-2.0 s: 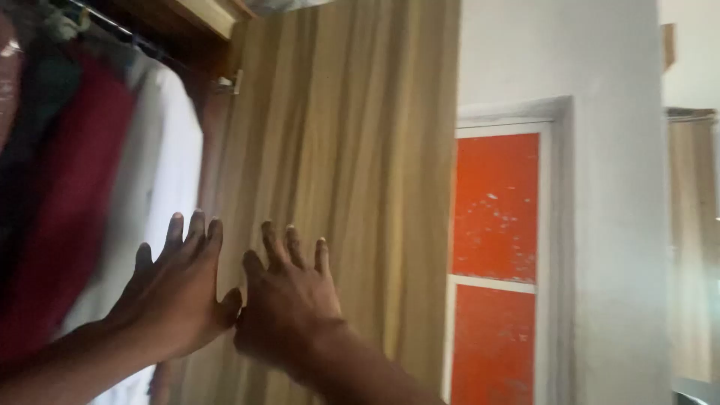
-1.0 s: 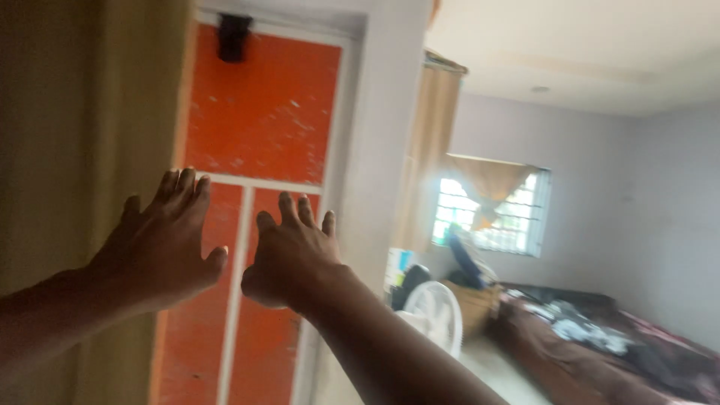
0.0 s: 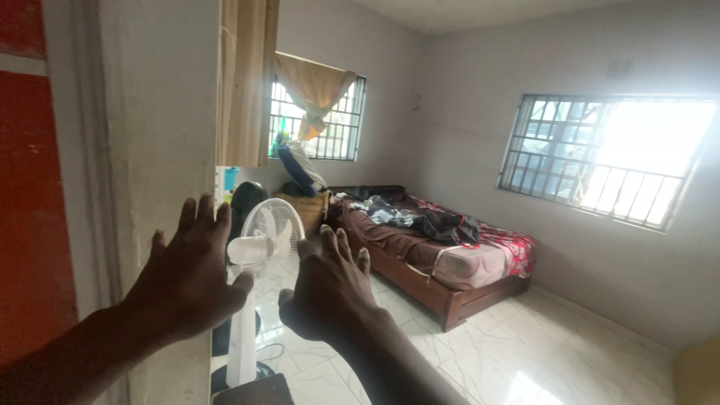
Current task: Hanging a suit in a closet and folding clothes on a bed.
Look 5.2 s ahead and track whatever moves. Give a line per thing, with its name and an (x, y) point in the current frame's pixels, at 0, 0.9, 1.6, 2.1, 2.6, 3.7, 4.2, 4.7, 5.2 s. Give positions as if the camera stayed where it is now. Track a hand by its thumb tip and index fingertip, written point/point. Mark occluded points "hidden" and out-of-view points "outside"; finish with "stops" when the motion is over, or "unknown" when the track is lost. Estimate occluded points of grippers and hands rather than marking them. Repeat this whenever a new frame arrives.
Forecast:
left hand: (249, 278)/(217, 205) (318, 281)/(305, 222) (396, 268)/(380, 223) (400, 258)/(389, 221) (400, 232)/(395, 201) (428, 220)/(420, 197) (408, 214)/(403, 195) (397, 205)/(392, 188) (398, 197)/(392, 181)
right hand: (287, 299)/(303, 246) (350, 288)/(367, 269) (421, 274)/(430, 256) (421, 259)/(429, 251) (419, 234)/(429, 227) (451, 222)/(457, 219) (433, 215)/(439, 213) (418, 206)/(422, 201) (415, 197)/(420, 196)

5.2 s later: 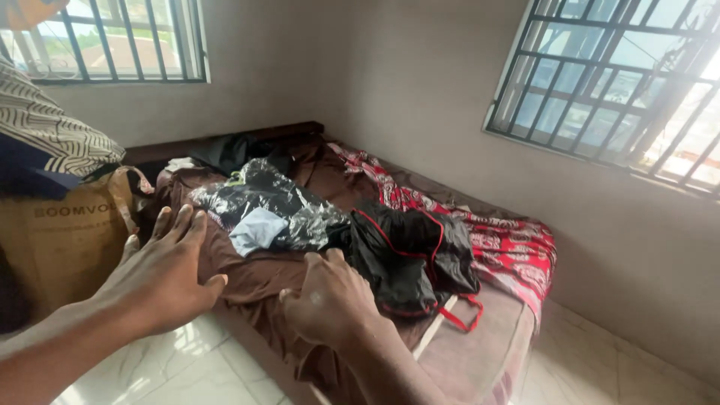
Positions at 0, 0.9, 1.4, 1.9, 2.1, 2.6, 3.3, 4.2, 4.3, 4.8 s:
left hand: (221, 282)/(198, 205) (252, 233)/(237, 187) (255, 209)/(248, 172) (263, 206)/(259, 173) (267, 207)/(262, 176) (285, 201)/(281, 172) (277, 199)/(274, 193) (274, 235)/(281, 230) (270, 239)/(281, 233) (259, 249)/(268, 243)
right hand: (285, 295)/(313, 267) (302, 226)/(324, 227) (292, 206)/(315, 208) (301, 207)/(318, 208) (306, 204)/(324, 207) (313, 199)/(325, 203) (311, 201)/(324, 207) (297, 226)/(303, 225) (296, 227)/(302, 226) (287, 239)/(291, 240)

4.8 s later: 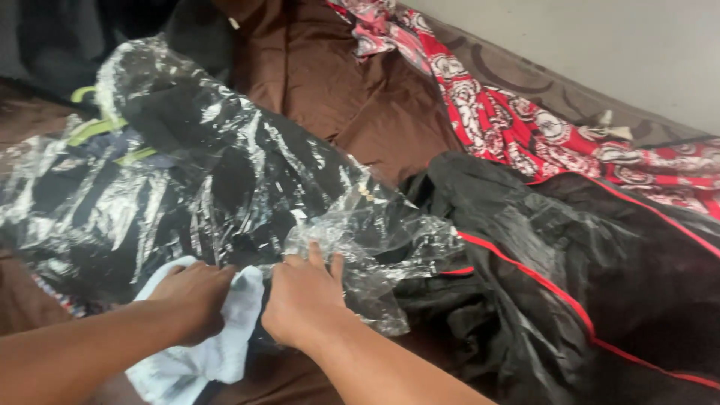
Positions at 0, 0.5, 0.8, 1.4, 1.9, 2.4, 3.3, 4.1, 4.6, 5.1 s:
dark suit in clear plastic cover on green hanger: (225, 197) (216, 205) (218, 212) (232, 213) (224, 212) (221, 210) (214, 205) (209, 195) (213, 199) (203, 205)
light blue cloth: (200, 335) (168, 328) (106, 348) (103, 362) hidden hidden hidden hidden hidden hidden
left hand: (210, 314)/(228, 277) (161, 292)/(133, 292) (78, 312)/(58, 304) (88, 257)/(37, 243) (207, 290)/(191, 253) (181, 226)/(160, 204) (175, 203)/(162, 201) (166, 183)/(159, 193) (130, 186)/(96, 166) (110, 176)/(73, 156)
right hand: (278, 299)/(285, 281) (226, 328)/(237, 275) (221, 325)/(226, 274) (214, 289)/(213, 251) (270, 256)/(270, 221) (260, 234)/(261, 206) (259, 216)/(260, 189) (225, 210)/(226, 178) (229, 204)/(230, 172) (203, 201)/(220, 185)

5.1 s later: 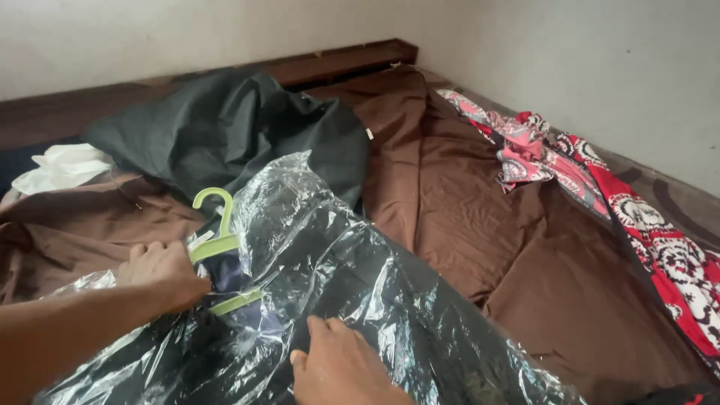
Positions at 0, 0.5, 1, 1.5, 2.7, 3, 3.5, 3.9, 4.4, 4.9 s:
dark suit in clear plastic cover on green hanger: (287, 332) (273, 315) (260, 360) outside hidden hidden hidden hidden hidden hidden
left hand: (203, 285)/(178, 255) (203, 284)/(192, 257) (195, 298)/(193, 269) (140, 331)/(146, 282) unknown
right hand: (297, 360)/(319, 328) (285, 301)/(313, 245) (288, 248)/(305, 144) (284, 273)/(309, 233) unknown

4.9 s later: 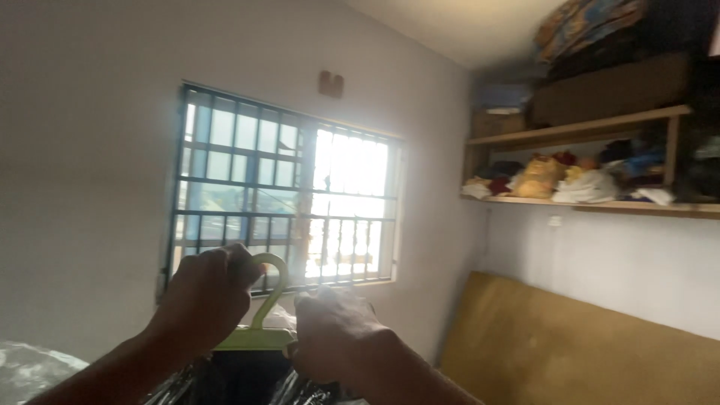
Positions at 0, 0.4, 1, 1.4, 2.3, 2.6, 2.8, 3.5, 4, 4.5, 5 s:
dark suit in clear plastic cover on green hanger: (253, 377) (301, 391) (453, 404) outside outside outside outside hidden hidden hidden hidden
left hand: (250, 278)/(254, 269) (299, 278)/(326, 264) (470, 255)/(464, 265) (655, 281)/(640, 307) outside outside outside unknown
right hand: (292, 355)/(311, 334) (349, 365)/(360, 344) (512, 361)/(532, 342) (705, 398)/outside outside outside unknown

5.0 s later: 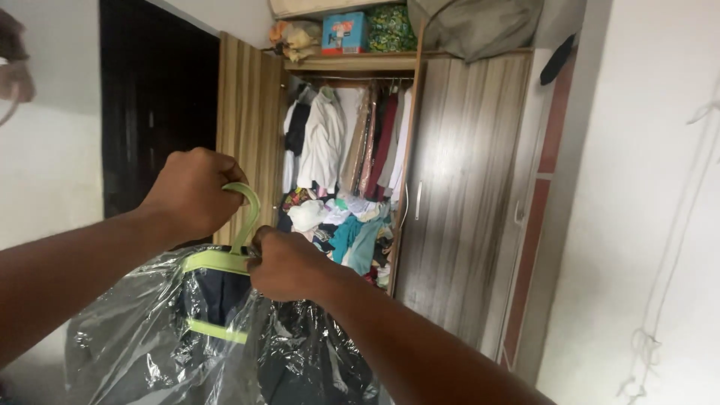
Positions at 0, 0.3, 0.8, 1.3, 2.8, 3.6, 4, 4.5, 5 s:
dark suit in clear plastic cover on green hanger: (219, 343) (248, 307) (304, 265) (318, 242) (321, 187) (329, 179) (341, 172) (354, 158) (354, 149)
left hand: (239, 199)/(238, 185) (264, 192)/(252, 176) (298, 178)/(292, 188) (314, 170)/(318, 175) (320, 145)/(326, 146) (330, 138)/(333, 135) (338, 129)/(341, 129) (342, 134)/(347, 128) (349, 129)/(351, 129)
right hand: (250, 265)/(259, 246) (270, 245)/(280, 238) (302, 216)/(312, 216) (308, 203)/(317, 203) (320, 165)/(331, 158) (332, 166)/(338, 165) (340, 154)/(343, 153) (346, 132)/(351, 132) (347, 126)/(353, 123)

